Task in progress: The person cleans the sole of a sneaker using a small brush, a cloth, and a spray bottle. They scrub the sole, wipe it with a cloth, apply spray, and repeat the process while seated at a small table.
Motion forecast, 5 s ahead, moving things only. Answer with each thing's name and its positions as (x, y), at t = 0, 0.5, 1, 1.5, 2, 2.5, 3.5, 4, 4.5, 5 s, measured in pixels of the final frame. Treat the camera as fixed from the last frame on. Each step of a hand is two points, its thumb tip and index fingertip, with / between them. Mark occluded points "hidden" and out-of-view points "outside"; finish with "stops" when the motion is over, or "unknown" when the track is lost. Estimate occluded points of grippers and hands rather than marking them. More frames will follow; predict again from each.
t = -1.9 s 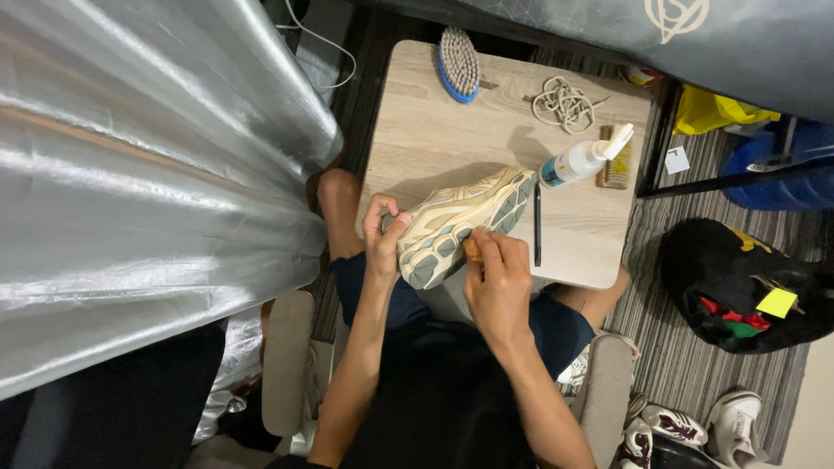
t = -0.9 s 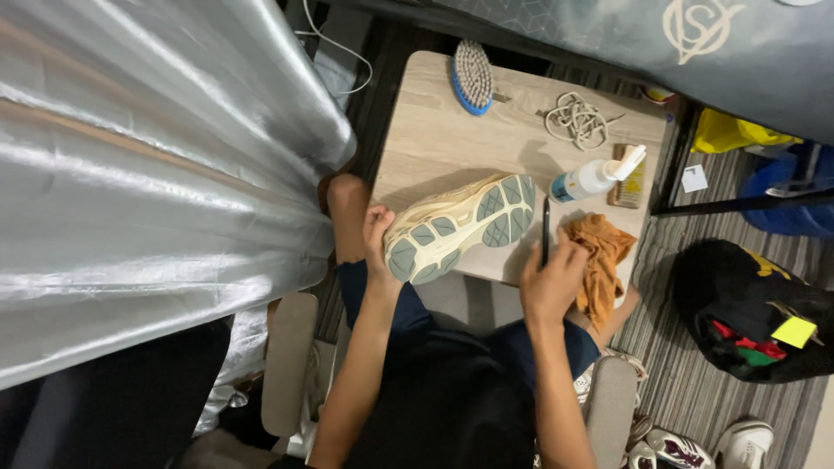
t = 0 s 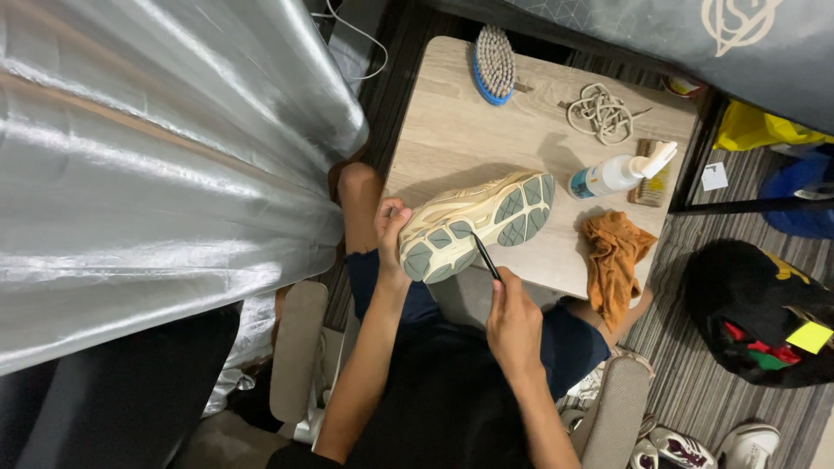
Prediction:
beige sneaker with gray tread: (476, 225) (476, 225) (477, 224) (478, 224) (481, 228) (502, 261) (498, 233) stops
thin black brush: (493, 268) (493, 266) (498, 262) (498, 255) (507, 267) (522, 290) (514, 302) (537, 282) (558, 259) (555, 279)
left hand: (410, 210)/(403, 214) (410, 209)/(403, 212) (412, 209)/(403, 209) (412, 207)/(403, 210) (416, 215)/(410, 216) (488, 275)/(478, 265) (478, 240)/(475, 245) (481, 238)/(477, 249) stops
right hand: (498, 284)/(498, 275) (498, 281)/(496, 270) (501, 270)/(499, 258) (503, 258)/(491, 251) (517, 281)/(507, 278) (525, 298)/(518, 282) (511, 314)/(497, 282) (536, 290)/(529, 269) (563, 258)/(571, 255) (560, 278)/(565, 279)

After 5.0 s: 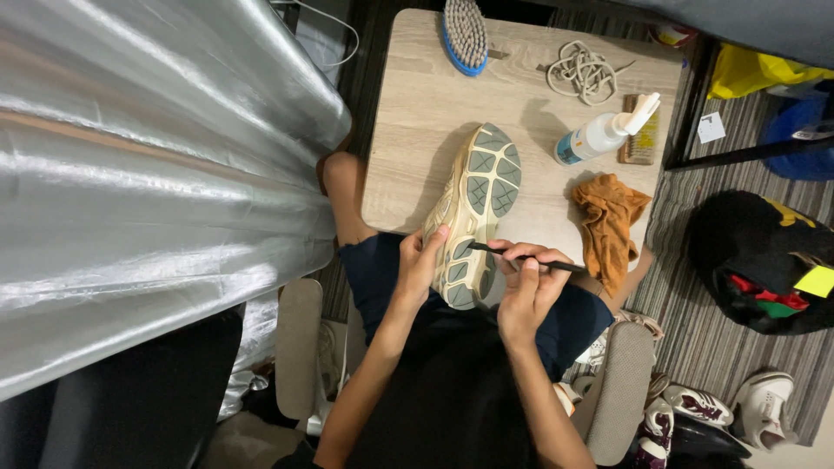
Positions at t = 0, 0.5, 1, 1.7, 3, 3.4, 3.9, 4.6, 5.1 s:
beige sneaker with gray tread: (473, 216) (474, 216) (473, 216) (475, 216) (466, 215) (455, 212) (458, 209) stops
orange cloth: (607, 221) (607, 221) (607, 221) (607, 221) (607, 221) (607, 221) (599, 214) (453, 242) (454, 239)
thin black brush: (528, 258) (531, 257) (528, 250) (516, 250) (535, 225) (527, 217) (534, 212) stops
left hand: (454, 222)/(454, 235) (454, 223)/(453, 235) (453, 223)/(452, 236) (454, 224)/(452, 236) (438, 214)/(446, 223) (425, 211)/(435, 223) (426, 208)/(437, 219) (432, 210)/(439, 225) (432, 210)/(432, 228)
right hand: (534, 257)/(538, 257) (541, 255)/(546, 258) (533, 248)/(536, 249) (518, 244)/(519, 244) (534, 236)/(530, 207) (525, 216)/(518, 198) (590, 212)/(624, 185) (455, 244)/(453, 221) (451, 239)/(451, 222)

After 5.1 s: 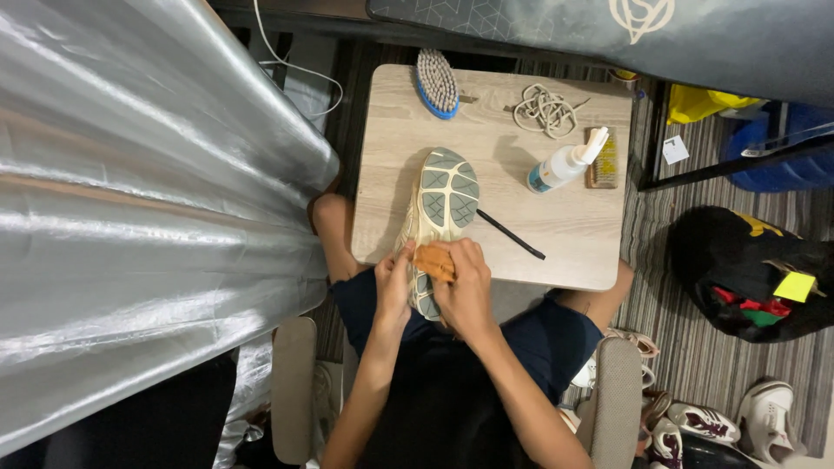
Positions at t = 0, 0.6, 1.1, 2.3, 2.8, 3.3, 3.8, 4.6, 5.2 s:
beige sneaker with gray tread: (439, 231) (431, 227) (432, 224) (424, 228) (423, 236) stops
orange cloth: (438, 264) (422, 258) (425, 268) (425, 301) (447, 209) (433, 268) (440, 207) (453, 202) (484, 210)
left hand: (415, 239)/(417, 255) (407, 235)/(411, 248) (407, 229)/(409, 245) (391, 226)/(411, 227) (396, 234)/(409, 240) (394, 232)/(405, 240) (397, 236)/(406, 246) stops
right hand: (433, 263)/(431, 247) (423, 256)/(418, 238) (397, 278)/(405, 249) (434, 311)/(420, 296) (446, 225)/(440, 197) (426, 279)/(424, 256) (429, 225)/(440, 194) (431, 218)/(446, 188) (432, 230)/(440, 215)

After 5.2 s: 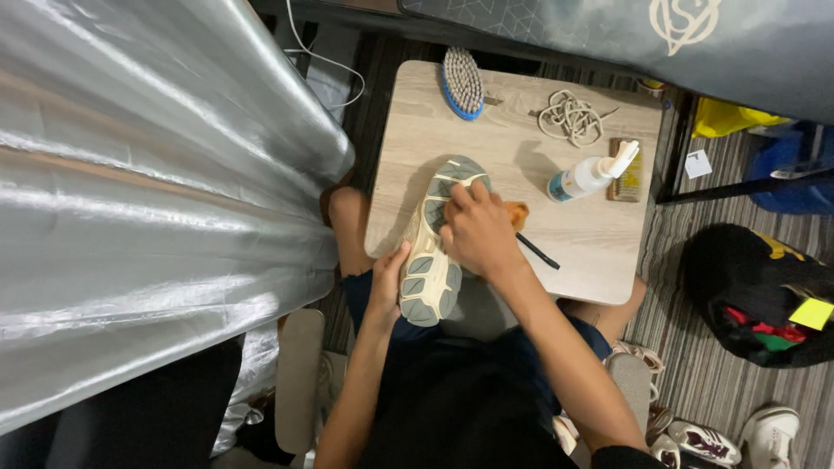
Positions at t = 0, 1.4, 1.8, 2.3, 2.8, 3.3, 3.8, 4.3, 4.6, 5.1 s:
orange cloth: (502, 212) (462, 251) (459, 230) (461, 215) (464, 215) (449, 272) stops
right hand: (447, 229)/(456, 214) (461, 255)/(453, 236) (455, 224)/(448, 202) (444, 210)/(453, 201) (449, 216)/(459, 202) (451, 269)/(443, 257) (438, 280)/(428, 266) (431, 284)/(418, 268) (422, 289)/(411, 268) (426, 285)/(408, 264)

